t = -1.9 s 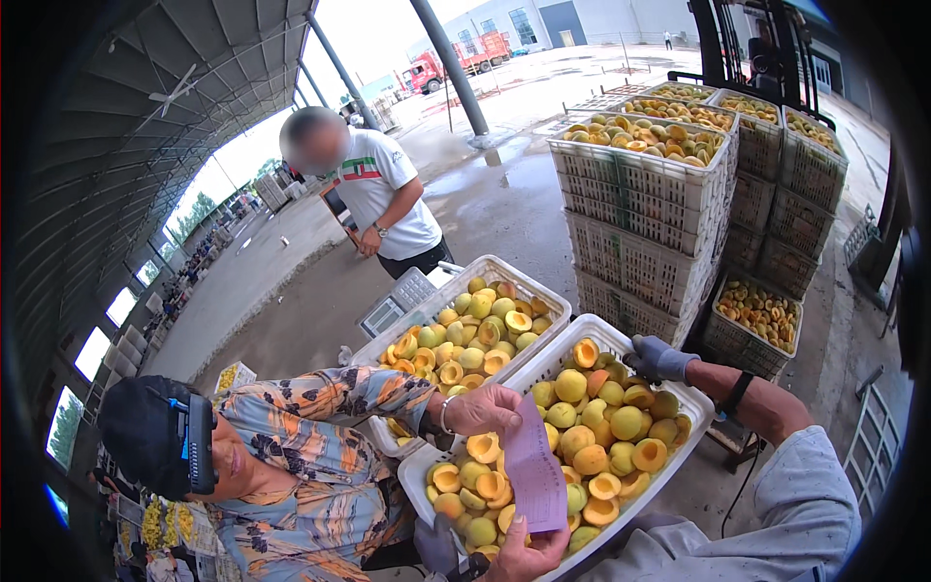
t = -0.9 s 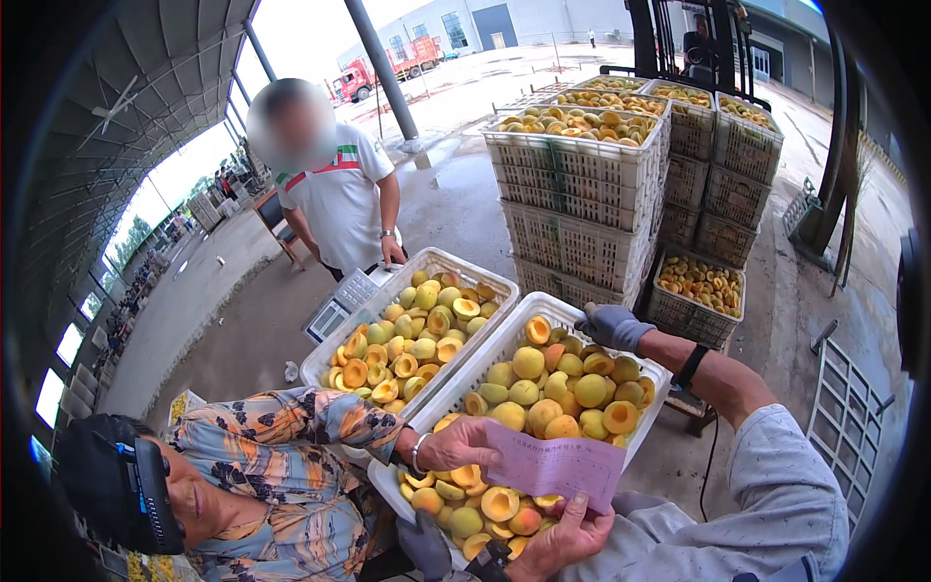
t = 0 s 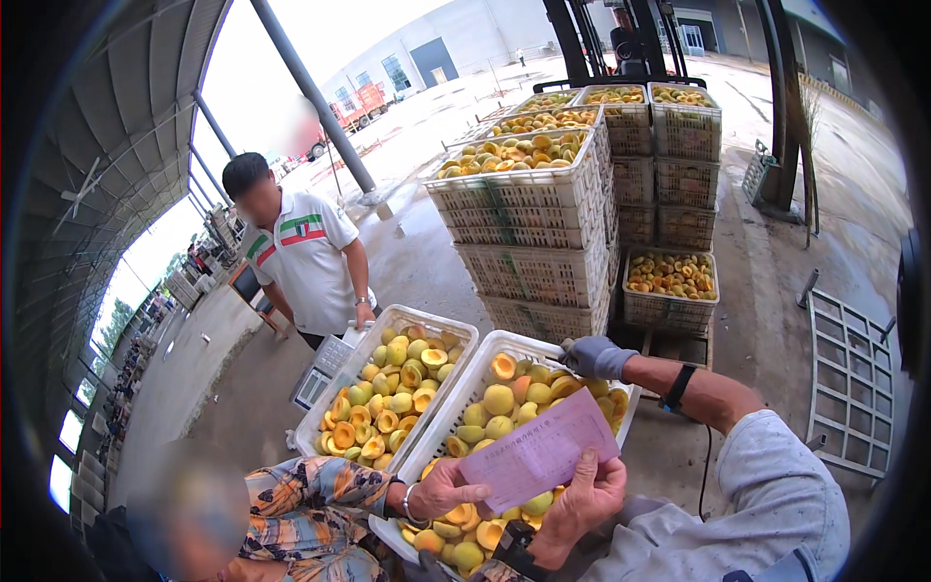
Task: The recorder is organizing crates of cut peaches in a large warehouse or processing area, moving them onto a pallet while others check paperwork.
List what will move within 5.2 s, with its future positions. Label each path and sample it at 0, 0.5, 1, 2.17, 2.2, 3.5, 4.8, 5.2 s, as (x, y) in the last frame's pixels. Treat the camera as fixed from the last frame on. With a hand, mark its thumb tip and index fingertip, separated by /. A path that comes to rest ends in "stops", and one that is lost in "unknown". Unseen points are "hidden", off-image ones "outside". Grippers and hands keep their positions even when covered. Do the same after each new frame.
left hand: (575, 449)/(581, 456) (578, 438)/(587, 448) (584, 437)/(593, 450) (574, 447)/(585, 463) (574, 448)/(584, 463) (575, 462)/(583, 476) (589, 452)/(597, 463) (594, 453)/(602, 462)

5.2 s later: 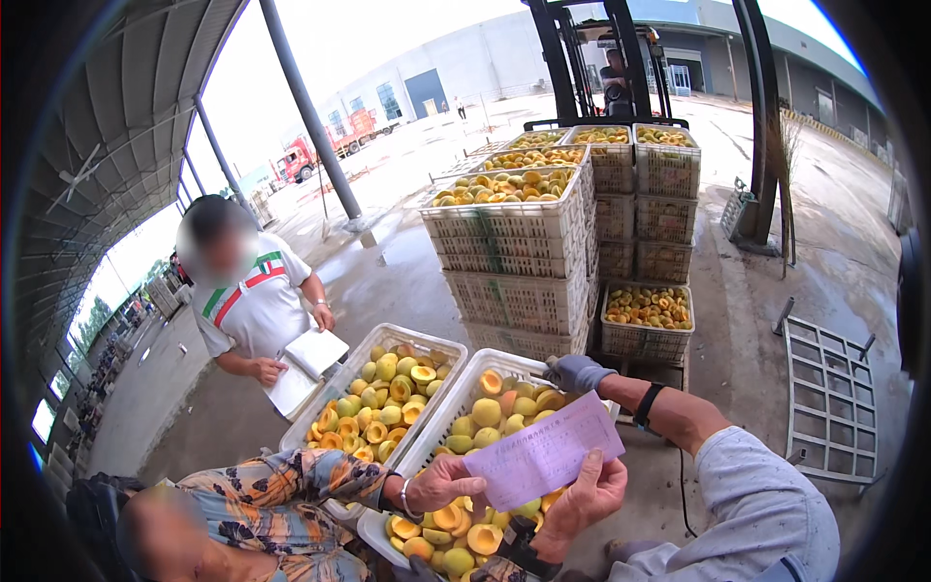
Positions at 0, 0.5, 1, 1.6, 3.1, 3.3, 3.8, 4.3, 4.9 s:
left hand: (581, 448)/(589, 456) (581, 452)/(589, 461) (581, 449)/(589, 458) (588, 454)/(594, 463) (584, 456)/(592, 468) (579, 458)/(587, 473) (586, 477)/(591, 481) (575, 496)/(583, 499) (498, 480)/(512, 495)

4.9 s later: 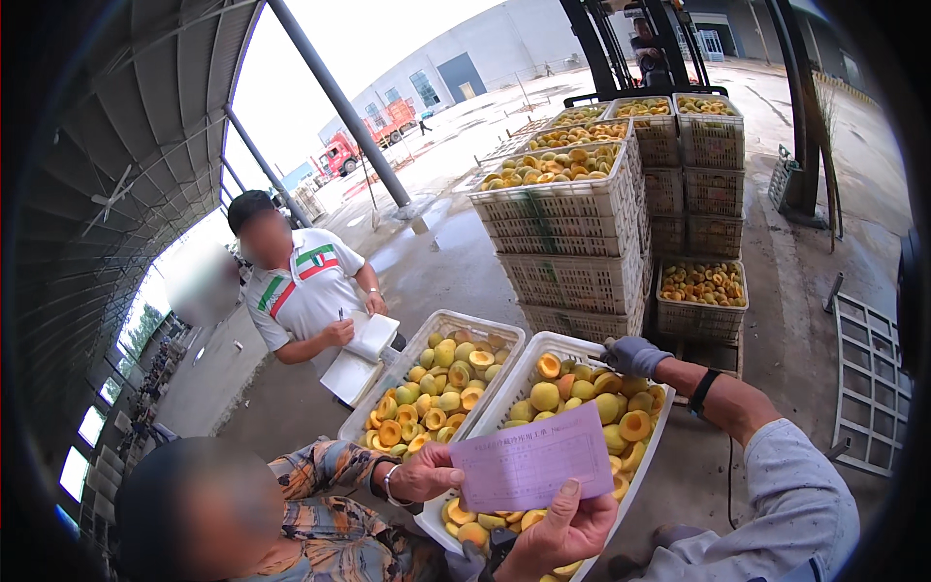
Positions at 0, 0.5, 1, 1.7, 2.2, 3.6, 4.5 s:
left hand: (556, 470)/(569, 486) (468, 482)/(489, 480) (468, 544)/(464, 547) (444, 511)/(454, 514) (486, 462)/(494, 458) (482, 435)/(489, 427) (395, 377)/(396, 371)
right hand: (605, 357)/(614, 352) (607, 358)/(616, 352) (603, 358)/(612, 354) (603, 364)/(609, 360) (605, 356)/(613, 354) (595, 372)/(596, 371) (663, 210)/(669, 216)

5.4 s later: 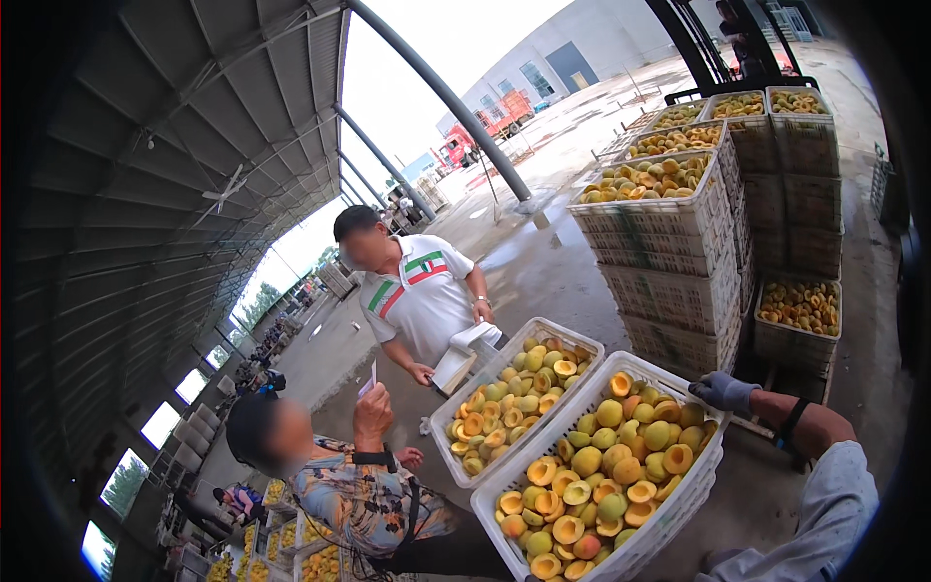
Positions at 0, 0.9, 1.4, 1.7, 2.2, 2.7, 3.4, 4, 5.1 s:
left hand: (531, 578)/(529, 577) (518, 581)/outside outside outside outside outside outside outside (427, 501)/(436, 527)
right hand: (693, 387)/(701, 393) (694, 408)/(699, 405) (696, 408)/(702, 408) (699, 402)/(705, 403) stops

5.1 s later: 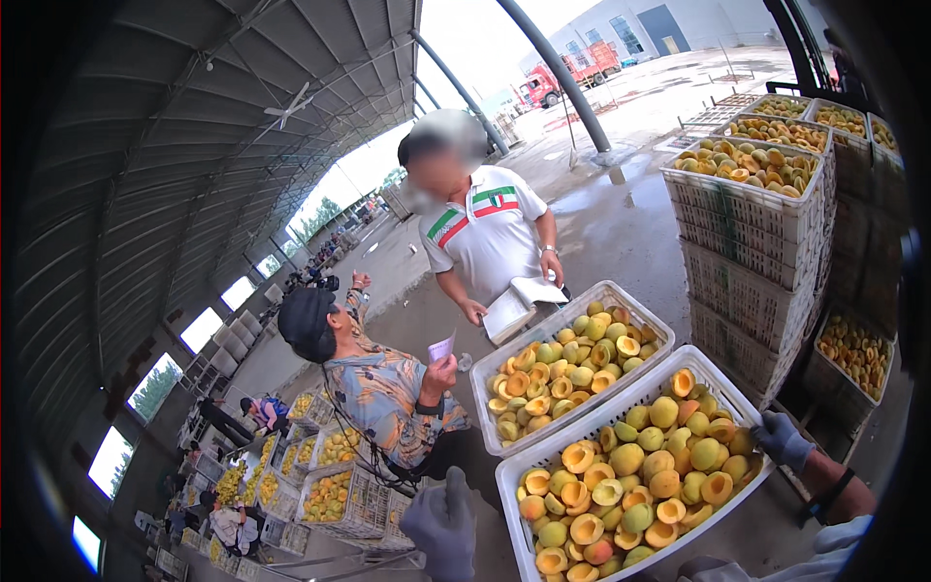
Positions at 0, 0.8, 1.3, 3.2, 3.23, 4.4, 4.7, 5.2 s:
left hand: (458, 475)/(459, 504) (753, 416)/(724, 468) (789, 434)/(779, 423) (682, 443)/(672, 418) (682, 442)/(672, 417) (591, 481)/(582, 468) (610, 453)/(602, 441) (567, 476)/(561, 467)
right hand: (756, 432)/(759, 435) (753, 440)/(759, 438) (752, 438)/(759, 438) (718, 412)/(722, 405) (716, 412)/(719, 405) (714, 406)/(714, 401) (703, 407)/(700, 402) (710, 403)/(707, 397)

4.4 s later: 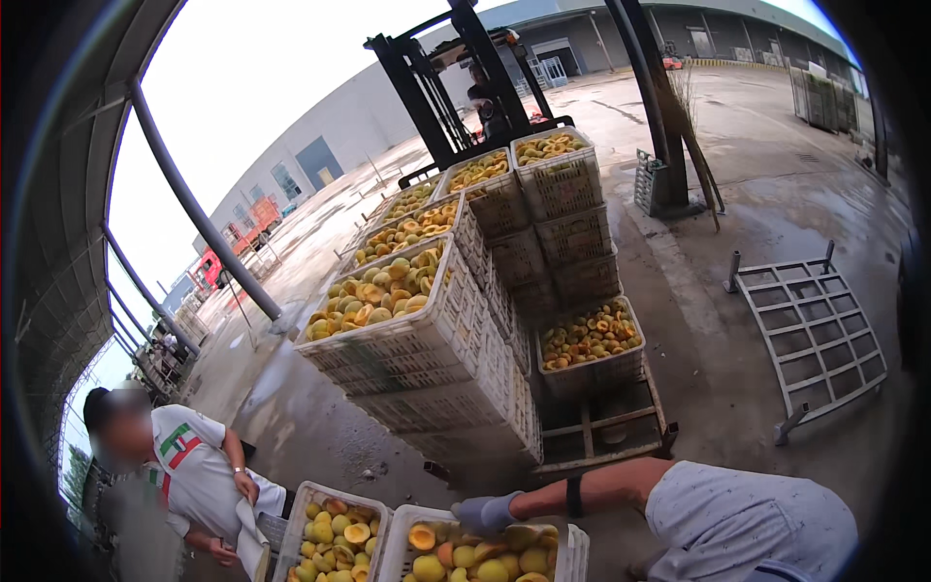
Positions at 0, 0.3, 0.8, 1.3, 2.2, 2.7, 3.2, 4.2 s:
right hand: (470, 527)/(467, 520) (464, 530)/(459, 526) (461, 532)/(455, 527) (511, 523)/(508, 513) outside (476, 515)/(474, 514) (718, 489)/(721, 485) (698, 515)/(710, 508)

